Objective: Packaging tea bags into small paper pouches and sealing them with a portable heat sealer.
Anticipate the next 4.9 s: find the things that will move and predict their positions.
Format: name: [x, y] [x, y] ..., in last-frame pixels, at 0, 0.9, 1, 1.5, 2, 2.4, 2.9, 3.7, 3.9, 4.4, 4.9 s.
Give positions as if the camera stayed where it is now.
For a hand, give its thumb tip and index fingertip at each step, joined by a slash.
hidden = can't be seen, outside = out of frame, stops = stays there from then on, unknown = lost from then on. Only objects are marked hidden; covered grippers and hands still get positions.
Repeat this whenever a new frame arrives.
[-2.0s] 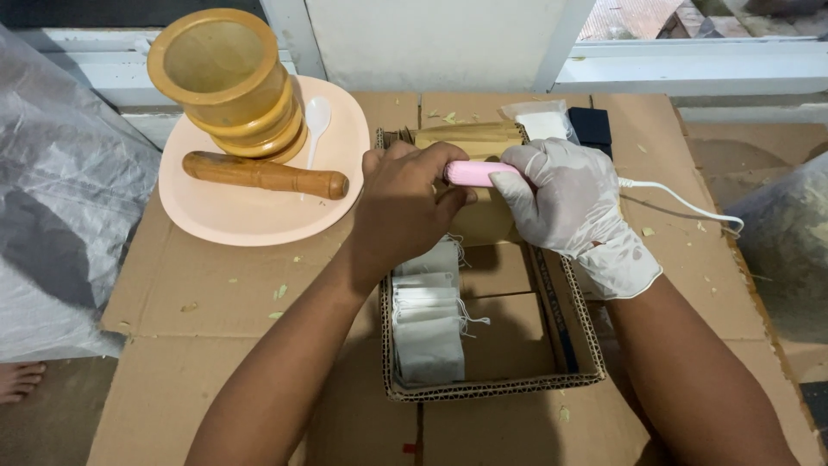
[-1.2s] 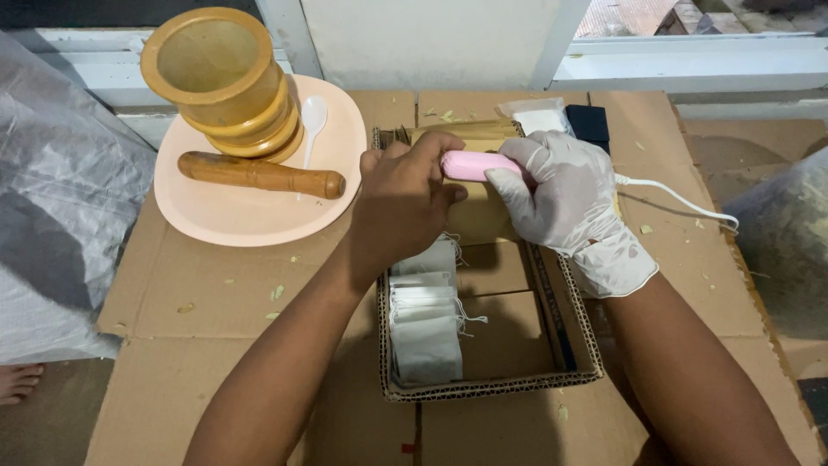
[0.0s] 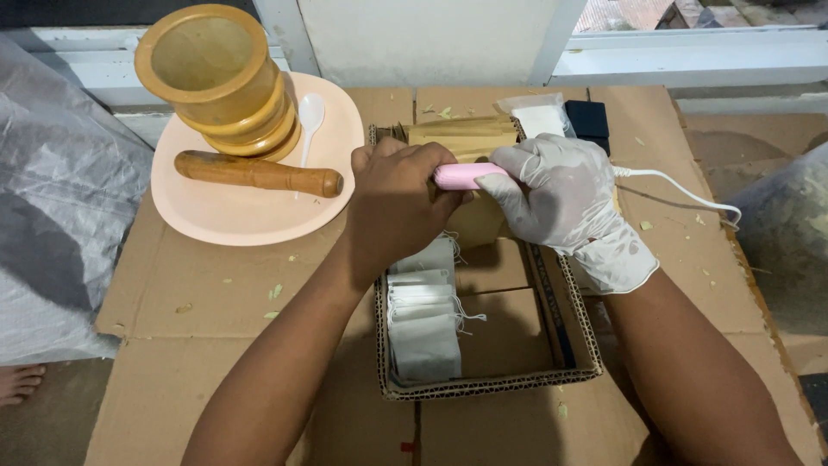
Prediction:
left hand: [466, 195]/[452, 175] [485, 190]/[450, 175] [476, 174]/[440, 175] [468, 170]/[436, 186] [471, 173]/[441, 188] [478, 178]/[445, 189] [479, 207]/[450, 203] stops
right hand: [485, 176]/[495, 173] [484, 174]/[495, 176] [483, 175]/[496, 175] [484, 173]/[493, 171] [498, 158]/[492, 130] [516, 142]/[503, 121] [529, 145]/[519, 156] [524, 148]/[521, 159] [521, 150]/[520, 163] [518, 149]/[522, 163] [514, 148]/[523, 167]

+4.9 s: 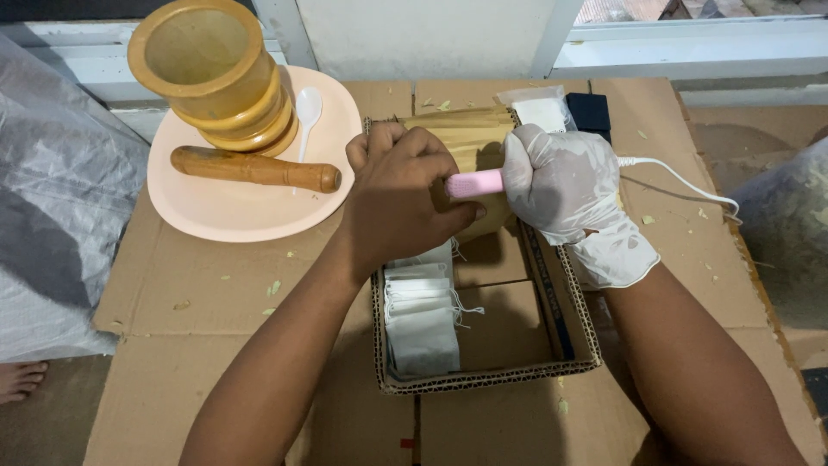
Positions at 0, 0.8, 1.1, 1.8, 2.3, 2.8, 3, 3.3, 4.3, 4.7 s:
pink heat sealer: [517, 179] [521, 169] [545, 147] [595, 157] [666, 199] [699, 203] [690, 213] [678, 216] [691, 245] [691, 245]
small brown paper pouch: [477, 203] [471, 193] [471, 174] [471, 174] [471, 174] [471, 174] [471, 174] [471, 174] [471, 174] [457, 190]
left hand: [477, 204]/[448, 193] [458, 188]/[449, 142] [463, 194]/[451, 127] [531, 184]/[529, 100] [622, 195]/[635, 164] [688, 183]/[670, 169] [698, 207]/[672, 182] [676, 250]/[657, 186] [455, 192]/[455, 132] [460, 197]/[459, 122]
right hand: [513, 141]/[522, 160] [502, 135]/[509, 150] [556, 96]/[539, 145] [551, 158]/[540, 150] [622, 211]/[663, 178] [687, 209]/[716, 201] [675, 217]/[699, 215] [670, 193]/[698, 205] [508, 200]/[515, 164] [476, 228]/[471, 141]

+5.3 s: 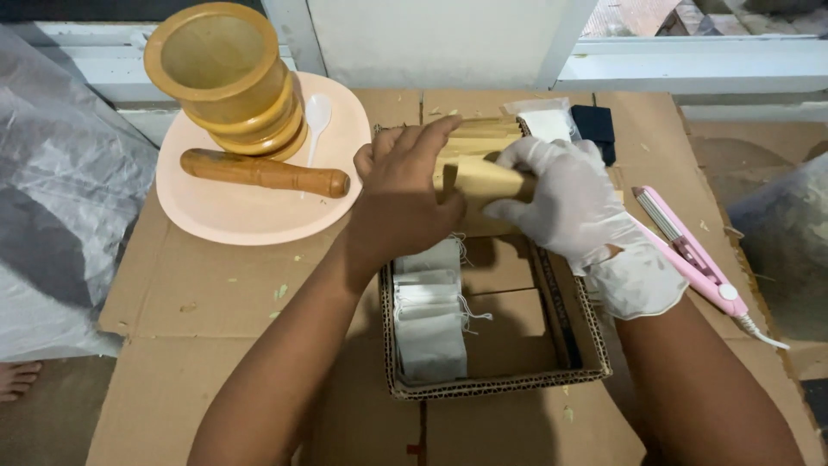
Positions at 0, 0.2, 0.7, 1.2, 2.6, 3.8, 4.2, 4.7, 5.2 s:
small brown paper pouch: [484, 189] [501, 180] [482, 190] [496, 198] [461, 192] [450, 189] [445, 162] [468, 155] [478, 150]
left hand: [456, 197]/[457, 122] [451, 190]/[457, 133] [443, 194]/[479, 163] [460, 194]/[462, 203] [440, 149]/[440, 177] [438, 144]/[448, 128] [443, 154]/[444, 115] [451, 170]/[463, 100] [461, 169]/[459, 149]
right hand: [492, 215]/[504, 174] [499, 205]/[516, 152] [498, 210]/[513, 107] [497, 208]/[499, 162] [458, 224]/[455, 155] [468, 216]/[449, 170] [473, 202]/[453, 160] [509, 161]/[496, 154] [518, 147]/[524, 115]

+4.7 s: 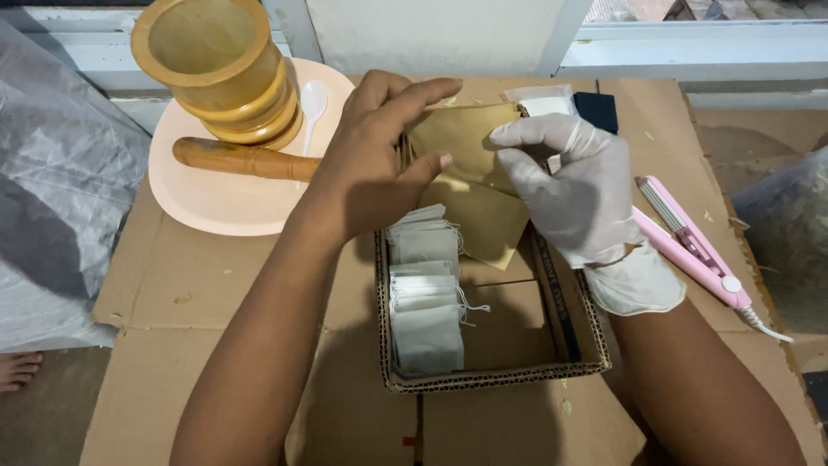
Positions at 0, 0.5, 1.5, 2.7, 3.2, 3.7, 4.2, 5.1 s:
small brown paper pouch: [462, 144] [473, 138] [445, 137] [421, 173] [417, 173] [413, 178] [410, 178] hidden
left hand: [444, 159]/[456, 85] [455, 158]/[452, 137] [463, 133]/[443, 75] [433, 211]/[440, 150] [438, 204]/[426, 154] [433, 198]/[428, 174] [429, 210]/[428, 167] [484, 177]/[470, 115]
right hand: [505, 149]/[491, 143] [513, 135]/[520, 100] [460, 180]/[460, 185] [469, 237]/[440, 227] [467, 227]/[439, 204] [447, 243]/[434, 227] [448, 238]/[435, 210] [501, 216]/[486, 128]

